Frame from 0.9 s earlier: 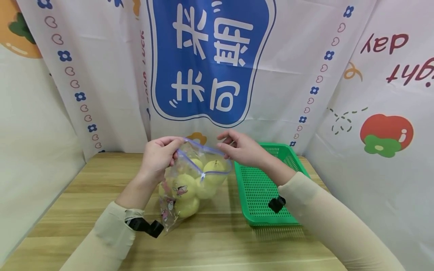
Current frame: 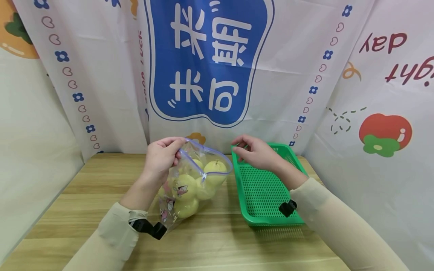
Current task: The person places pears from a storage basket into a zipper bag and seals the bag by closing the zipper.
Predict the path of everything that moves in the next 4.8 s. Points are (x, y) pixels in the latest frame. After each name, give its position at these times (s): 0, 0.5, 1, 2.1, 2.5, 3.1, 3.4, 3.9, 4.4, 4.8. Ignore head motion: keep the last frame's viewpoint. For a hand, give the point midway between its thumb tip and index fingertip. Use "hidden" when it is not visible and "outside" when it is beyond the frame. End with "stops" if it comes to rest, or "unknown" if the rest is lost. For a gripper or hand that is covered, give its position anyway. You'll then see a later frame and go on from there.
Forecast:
yellow pear: (215, 172) (215, 172) (215, 172) (210, 157) (194, 154) (198, 160) (196, 163) (186, 171) hidden hidden
clear zipper bag with cartoon prints: (192, 184) (192, 184) (188, 185) (191, 180) (200, 181) (206, 189) (208, 194) (205, 190) (203, 188) (201, 188)
left hand: (181, 141) (181, 142) (180, 142) (169, 138) (168, 137) (170, 142) (173, 150) (158, 156) (165, 165) (160, 163)
right hand: (226, 148) (225, 155) (200, 185) (208, 172) (212, 161) (219, 165) (220, 168) (235, 162) (239, 168) (239, 167)

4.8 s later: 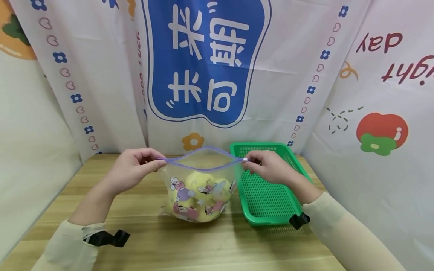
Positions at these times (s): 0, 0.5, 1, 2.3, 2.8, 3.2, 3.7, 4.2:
clear zipper bag with cartoon prints: (200, 188) (199, 189) (199, 189) (203, 197) (199, 195) (199, 192) stops
left hand: (159, 163) (153, 160) (154, 156) (229, 163) (194, 167) (164, 167) (153, 168) (146, 173)

